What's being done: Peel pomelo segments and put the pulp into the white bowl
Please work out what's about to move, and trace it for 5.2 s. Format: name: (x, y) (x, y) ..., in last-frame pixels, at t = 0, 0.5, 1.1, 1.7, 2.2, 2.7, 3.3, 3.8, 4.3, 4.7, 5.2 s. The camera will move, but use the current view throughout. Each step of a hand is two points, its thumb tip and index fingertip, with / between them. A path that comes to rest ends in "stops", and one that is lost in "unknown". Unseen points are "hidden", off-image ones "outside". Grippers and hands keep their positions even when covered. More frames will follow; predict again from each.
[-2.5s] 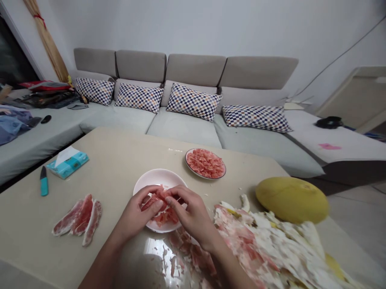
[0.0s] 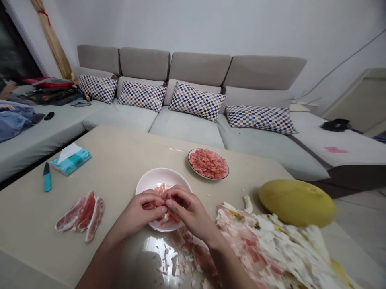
left hand: (166, 208)/(168, 211) (163, 205)/(163, 208) (162, 203)/(162, 207) (163, 200)/(163, 202) (164, 202)/(161, 191) (167, 208)/(164, 194) (163, 204)/(164, 193) (165, 211)/(167, 198) (164, 207)/(164, 195) (165, 205)/(163, 194) (164, 203)/(162, 193)
right hand: (166, 199)/(164, 201) (173, 194)/(171, 198) (166, 203)/(166, 207) (167, 200)/(167, 202) (166, 201)/(166, 206) (170, 197)/(172, 203) (171, 199)/(168, 186) (166, 207)/(165, 201) (173, 192)/(170, 196) (175, 188)/(169, 189) (175, 188)/(172, 182)

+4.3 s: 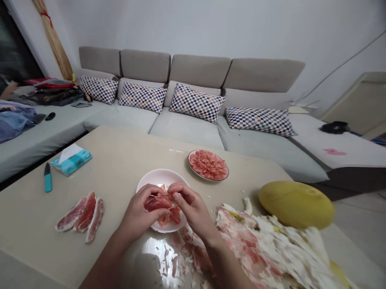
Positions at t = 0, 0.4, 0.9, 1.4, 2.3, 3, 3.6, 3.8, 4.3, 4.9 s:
pink pomelo segment: (158, 203) (157, 201) (156, 200) (158, 200) (162, 197) (160, 199) (156, 202) (156, 200) (165, 209) (164, 211)
left hand: (165, 208)/(165, 196) (165, 206)/(164, 195) (164, 203)/(162, 193) (165, 201)/(165, 189) (157, 192)/(162, 193) (161, 200)/(166, 194) (162, 201)/(166, 196) (164, 202)/(163, 194) (167, 212)/(169, 201) (168, 211)/(170, 205)
right hand: (174, 192)/(170, 196) (175, 189)/(169, 190) (176, 188)/(172, 183) (170, 194)/(169, 198) (173, 190)/(173, 196) (171, 197)/(167, 194) (182, 190)/(184, 203) (197, 205)/(206, 220) (185, 208)/(178, 203) (181, 212)/(175, 214)

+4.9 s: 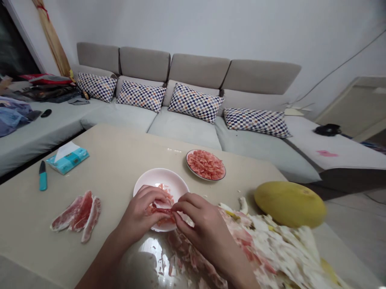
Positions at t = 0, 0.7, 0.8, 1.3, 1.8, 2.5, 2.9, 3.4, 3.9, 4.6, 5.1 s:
pink pomelo segment: (162, 210) (165, 208) (165, 207) (166, 202) (163, 203) (159, 198) (159, 200) (163, 201) (158, 198) (164, 212) (169, 224)
left hand: (166, 211)/(168, 204) (167, 209)/(165, 193) (166, 206)/(165, 194) (162, 198)/(161, 182) (166, 198)/(167, 190) (164, 198)/(164, 184) (161, 200)/(167, 188) (166, 201)/(170, 189) (161, 193)/(161, 182) (172, 201)/(171, 195) (172, 203)/(174, 201)
right hand: (178, 211)/(173, 214) (173, 203)/(172, 210) (173, 201)/(172, 209) (170, 191)/(169, 201) (168, 192)/(167, 200) (167, 196)/(163, 195) (168, 199)/(161, 197) (171, 189)/(171, 193) (171, 187)/(171, 189) (178, 202)/(177, 215) (184, 212)/(178, 223)

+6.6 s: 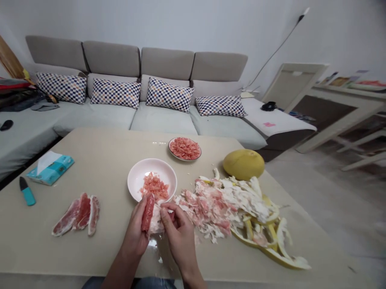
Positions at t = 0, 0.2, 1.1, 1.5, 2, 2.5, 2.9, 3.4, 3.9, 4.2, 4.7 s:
pink pomelo segment: (150, 214) (148, 209) (163, 206) (162, 209) (162, 217) (153, 206) (149, 197) (148, 194) (147, 195) (147, 195) (151, 194)
left hand: (147, 195)/(154, 194) (143, 192)/(151, 190) (164, 216)/(158, 192) (162, 214)/(157, 200) (166, 228)/(162, 211) (157, 213)/(151, 200) (141, 193)/(140, 185) (148, 196)/(144, 184) (151, 198)/(150, 189) (149, 195)/(150, 190) (154, 193)/(153, 185)
right hand: (163, 209)/(162, 205) (168, 211)/(169, 198) (176, 213)/(173, 214) (174, 214)/(172, 221) (169, 219)/(168, 209) (172, 199)/(168, 198) (166, 189)/(160, 186) (156, 191)/(154, 183) (159, 193)/(155, 195) (157, 192)/(154, 194) (157, 197)/(156, 187)

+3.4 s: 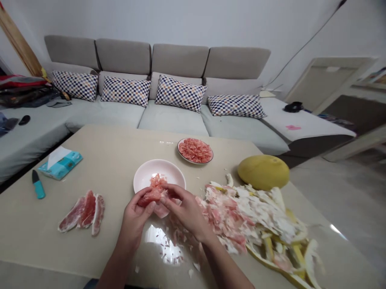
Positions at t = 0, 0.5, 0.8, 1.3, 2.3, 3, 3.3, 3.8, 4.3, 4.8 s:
pink pomelo segment: (154, 198) (153, 200) (154, 200) (157, 200) (170, 194) (162, 189) (163, 192) (165, 196) (160, 194) (160, 195)
left hand: (154, 201)/(150, 187) (157, 204)/(156, 193) (155, 200)/(156, 195) (161, 199)/(160, 189) (171, 189)/(174, 191) (160, 183)/(161, 182) unknown
right hand: (163, 196)/(161, 187) (166, 199)/(162, 201) (164, 198)/(161, 200) (164, 203)/(163, 192) (181, 195)/(182, 200) (187, 189)/(190, 177) unknown

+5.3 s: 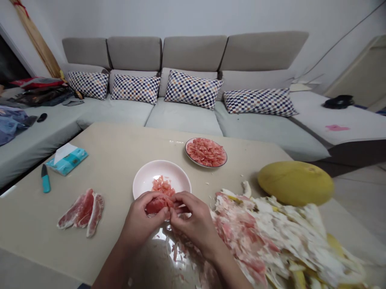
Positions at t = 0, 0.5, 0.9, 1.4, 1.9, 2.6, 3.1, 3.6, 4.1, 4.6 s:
left hand: (164, 208)/(167, 197) (166, 207)/(167, 198) (165, 207)/(164, 196) (164, 206)/(164, 198) (163, 206)/(163, 198) (169, 214)/(166, 200) (166, 210)/(163, 198) (159, 201)/(158, 190) (163, 206)/(162, 198) (163, 207)/(162, 198)
right hand: (173, 209)/(168, 204) (172, 203)/(168, 202) (175, 196)/(173, 202) (178, 196)/(178, 207) (186, 190)/(183, 197) (170, 207)/(168, 200) (174, 202)/(170, 202) (179, 194)/(176, 193) (167, 209)/(167, 203) (173, 206)/(169, 205)

